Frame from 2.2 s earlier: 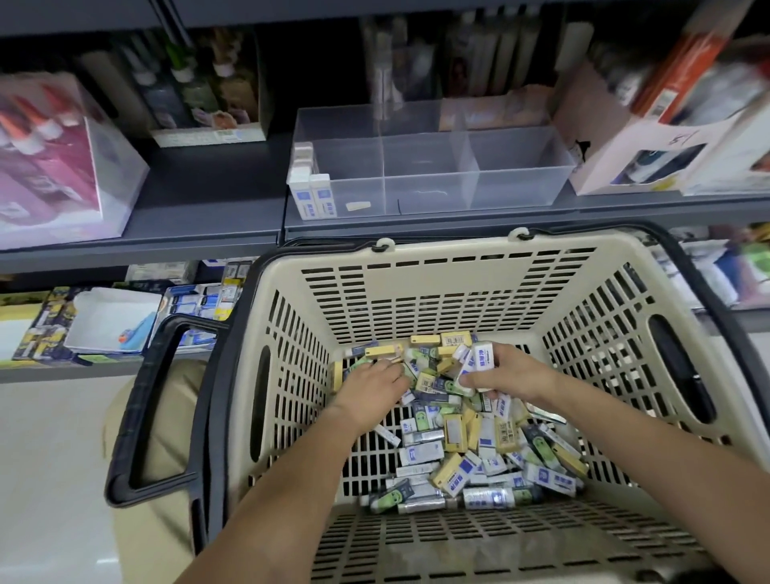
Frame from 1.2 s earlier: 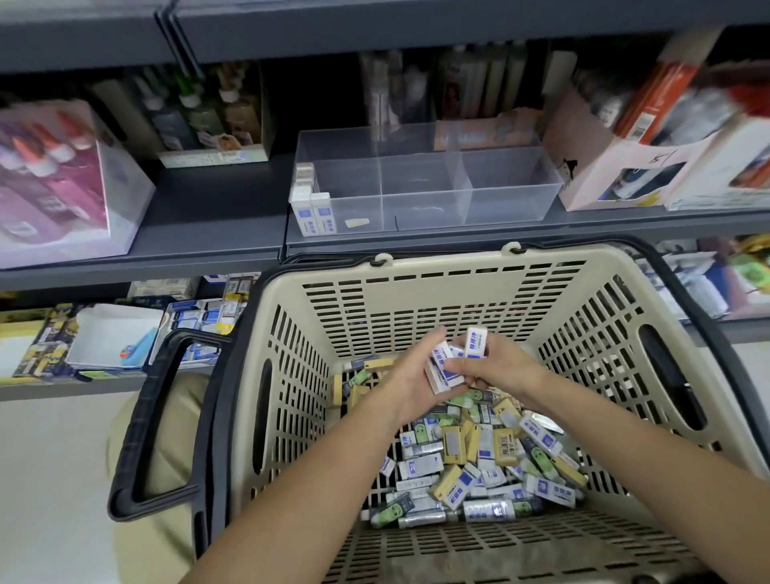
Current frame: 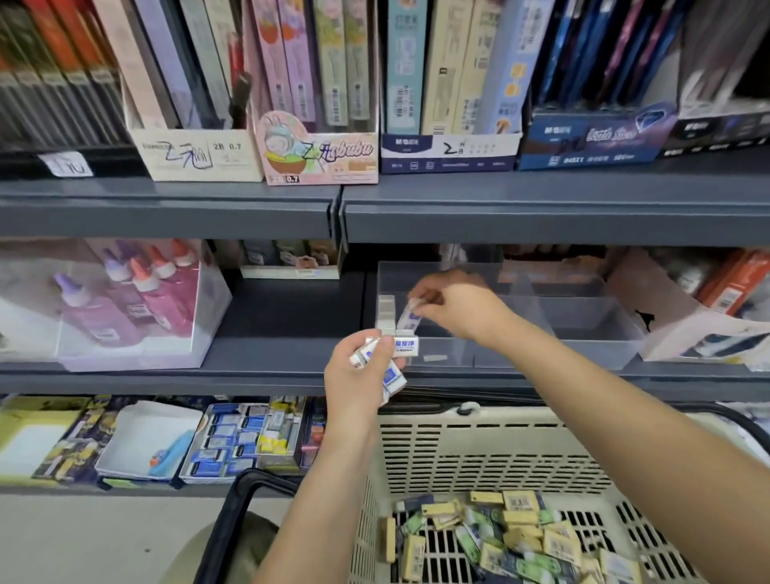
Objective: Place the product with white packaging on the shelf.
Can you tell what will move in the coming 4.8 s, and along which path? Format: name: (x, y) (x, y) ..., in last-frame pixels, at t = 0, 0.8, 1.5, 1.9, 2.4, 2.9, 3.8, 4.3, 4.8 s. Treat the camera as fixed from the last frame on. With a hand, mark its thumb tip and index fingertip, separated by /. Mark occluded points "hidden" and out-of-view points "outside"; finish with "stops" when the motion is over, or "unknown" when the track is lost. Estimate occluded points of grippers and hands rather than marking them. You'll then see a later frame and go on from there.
white eraser with blue label: (401, 346) (408, 336) (413, 297) hidden hidden hidden hidden hidden hidden
white eraser with blue label: (391, 379) (396, 373) (379, 352) (377, 345) (401, 322) (424, 304) hidden hidden hidden
white eraser with blue label: (363, 354) (367, 353) (357, 349) (349, 353) (357, 355) (344, 332) (379, 350) (404, 333) (408, 292)
left hand: (386, 337)/(381, 331) (386, 333)/(390, 333) (375, 341)/(379, 325) (377, 336)/(373, 326) (388, 338)/(385, 328) (371, 321)/(366, 315) (404, 344)/(388, 317) (403, 347)/(400, 335) (402, 349)/(376, 321)
right hand: (412, 307)/(408, 302) (413, 334)/(406, 332) (419, 296)/(413, 283) (422, 316)/(404, 320) (414, 311)/(409, 318) (424, 294)/(418, 279) (385, 333)/(387, 337) (410, 301)/(408, 314) (418, 277)/(408, 272)

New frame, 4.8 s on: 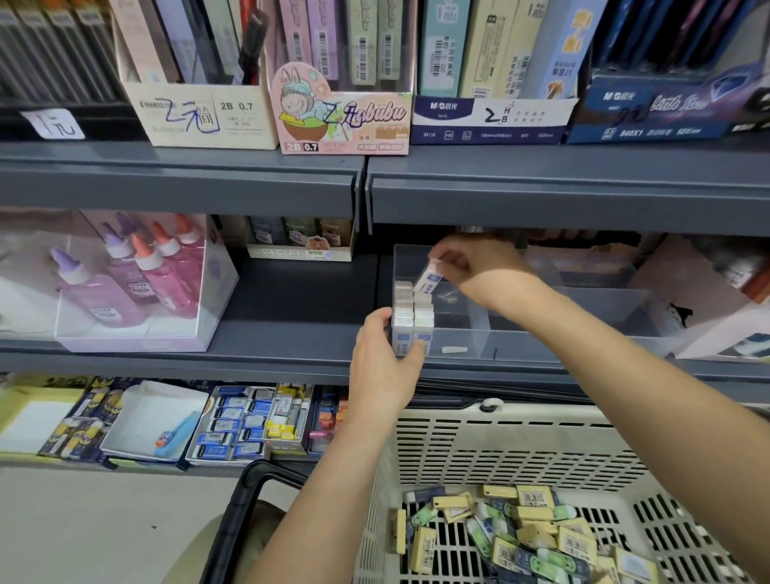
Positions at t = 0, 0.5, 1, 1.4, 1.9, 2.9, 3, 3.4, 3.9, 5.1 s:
white eraser with blue label: (428, 278) (422, 298) hidden hidden hidden hidden hidden hidden hidden hidden
white eraser with blue label: hidden hidden outside outside outside outside outside (442, 580) (436, 577) (436, 559)
white eraser with blue label: hidden hidden hidden hidden hidden (489, 564) (478, 570) (458, 555) (450, 557) (453, 552)
white eraser with blue label: hidden hidden hidden hidden hidden outside outside outside outside (468, 552)
left hand: (421, 339)/(393, 308) (419, 339)/(399, 308) (509, 455)/(497, 426) (486, 555)/(486, 546) outside outside (485, 583)/(474, 566) (469, 571)/(457, 548) (457, 570)/(451, 544) (466, 554)/(450, 533)
right hand: (440, 262)/(428, 257) (436, 290)/(416, 286) (547, 418)/(529, 403) (563, 580)/(559, 567) outside (498, 571)/(505, 580) (495, 572)/(493, 577) outside outside outside

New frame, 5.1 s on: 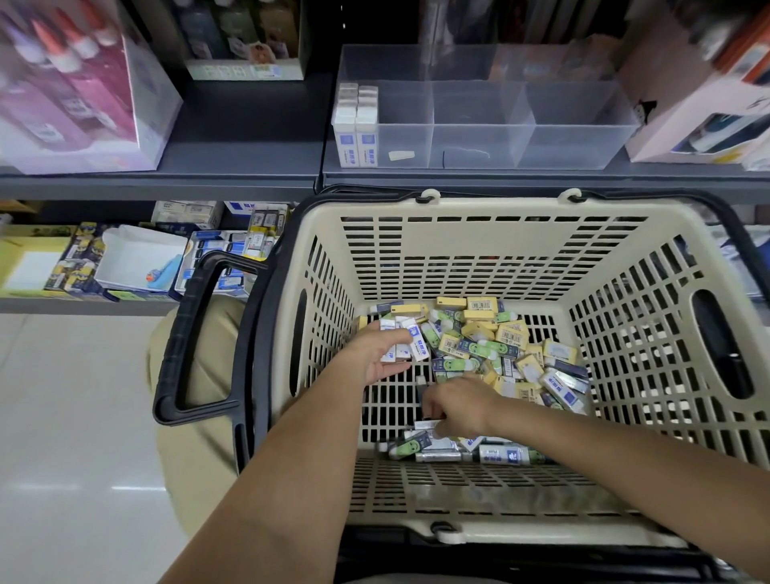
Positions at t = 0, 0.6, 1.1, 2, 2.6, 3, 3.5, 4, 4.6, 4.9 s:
white eraser with blue label: (387, 343) (393, 352) (431, 332) (396, 197) (358, 178) (344, 151) (310, 126) (314, 129) (319, 131) (322, 128)
white eraser with blue label: (403, 341) (404, 348) (445, 332) (415, 197) (382, 174) (370, 146) (334, 123) (340, 126) (343, 126) (346, 123)
white eraser with blue label: (415, 340) (419, 353) (459, 335) (430, 221) (396, 203) (384, 178) (353, 151) (357, 154) (360, 154) (364, 152)
white eraser with blue label: hidden (453, 368) (459, 308) (484, 223) (460, 185) (450, 141) (384, 52) (372, 80) (370, 93) hidden
left hand: (414, 342)/(401, 328) (423, 353)/(412, 334) (468, 303)/(469, 312) (443, 210)/(433, 199) (415, 183)/(408, 177) (400, 154)/(387, 141) (362, 129)/(344, 113) (366, 129)/(349, 118) (369, 127)/(351, 118) (367, 117)/(362, 115)
right hand: (430, 430)/(426, 411) (454, 383)/(442, 366) (465, 317)/(455, 286) (473, 208)/(474, 195) (476, 166)/(469, 175) (465, 144)/(453, 123) (399, 37)/(390, 27) (384, 57)/(371, 58) (386, 84)/(370, 89) (370, 111)/(370, 126)

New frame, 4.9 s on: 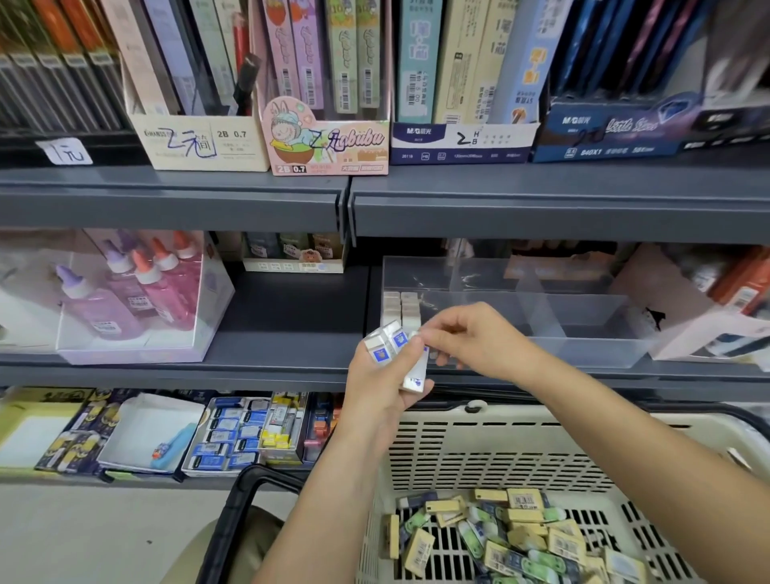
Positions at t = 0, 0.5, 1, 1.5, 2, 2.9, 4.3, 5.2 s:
white eraser with blue label: (379, 350) (405, 356) (393, 359) (366, 347) (390, 352) (366, 350) (383, 347) (401, 364)
white eraser with blue label: (397, 338) (424, 353) (409, 352) (383, 341) (401, 345) (379, 342) (437, 316) hidden
white eraser with blue label: (416, 368) (444, 349) (436, 358) (431, 335) (428, 342) stops
white eraser with blue label: hidden (427, 383) (423, 374) (418, 365) (414, 357) (431, 319) hidden hidden
left hand: (419, 337)/(410, 329) (443, 352)/(453, 349) (440, 360)/(421, 342) (399, 344)/(384, 334) (421, 358)/(427, 342) (397, 339)/(394, 334) (407, 338)/(408, 332) (398, 344)/(422, 344)
right hand: (420, 330)/(420, 342) (443, 325)/(432, 322) (434, 339)/(430, 334) (429, 326)/(426, 322) (424, 313)/(415, 315) (432, 303)/(428, 301) (447, 304)/(443, 298) (407, 332)/(400, 331)

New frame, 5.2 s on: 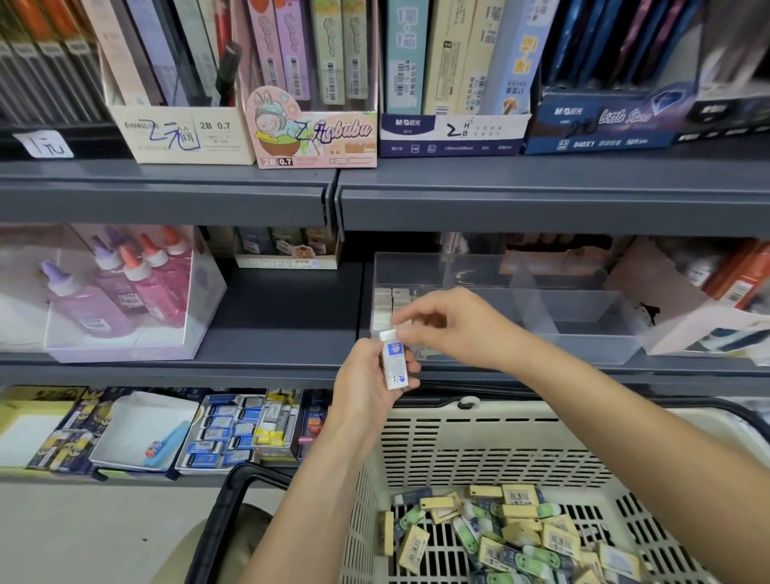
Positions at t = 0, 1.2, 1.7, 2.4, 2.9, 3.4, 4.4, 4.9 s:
white eraser with blue label: (393, 360) (420, 308) hidden hidden hidden hidden hidden hidden
white eraser with blue label: hidden hidden hidden outside (541, 558) (512, 579) (505, 569) (501, 570)
left hand: (389, 340)/(415, 340) (399, 327)/(369, 307) (477, 415)/(474, 387) outside/(518, 546) (537, 557)/(529, 545) (522, 572)/(516, 558) (528, 566)/(521, 560) (531, 583)/(530, 566)
right hand: (398, 328)/(392, 327) (422, 299)/(415, 303) (545, 440)/(521, 425) outside (550, 568)/(556, 559) outside outside (564, 575)/(561, 560)

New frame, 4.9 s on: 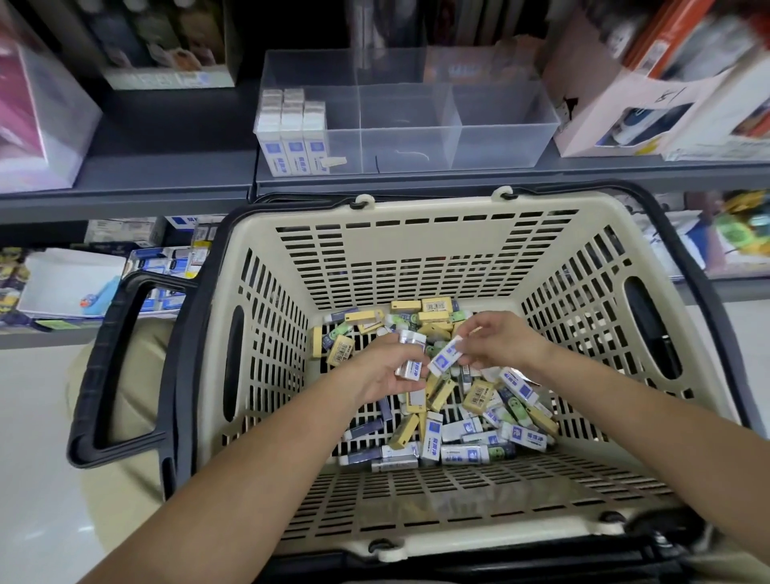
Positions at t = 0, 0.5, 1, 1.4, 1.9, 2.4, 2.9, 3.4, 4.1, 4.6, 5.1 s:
white eraser with blue label: (405, 353) (409, 326) (397, 330) (393, 309) (364, 239) (294, 159) (266, 147) (264, 149) (262, 137) (248, 115) (229, 128)
white eraser with blue label: (415, 359) (420, 327) (407, 332) (402, 309) (375, 230) (303, 140) (270, 124) (270, 126) (266, 114) (249, 89) (231, 108)
white eraser with blue label: (446, 355) (422, 353) (411, 358) (409, 337) (378, 263) (326, 172) (301, 144) (300, 147) (305, 126) (309, 73) (310, 74)
white eraser with blue label: (432, 437) (432, 437) (432, 438) (428, 402) (394, 301) (362, 179) (316, 75) (302, 86) hidden hidden hidden
left hand: (429, 359)/(429, 348) (436, 334)/(427, 327) (427, 343)/(420, 338) (426, 317)/(416, 315) (394, 255)/(389, 250) (341, 175)/(325, 159) (312, 146)/(291, 136) (311, 147)/(290, 137) (303, 131)/(297, 119) (280, 110)/(275, 105) (254, 124)/(252, 119)
right hand: (456, 350)/(456, 342) (433, 351)/(436, 351) (433, 432)/(450, 424) (430, 396)/(428, 381) (399, 287)/(397, 279) (381, 170)/(378, 165) (330, 67)/(324, 65) (320, 79)/(309, 86) (325, 142)/(325, 133) (324, 64)/(316, 53) (319, 66)/(312, 60)

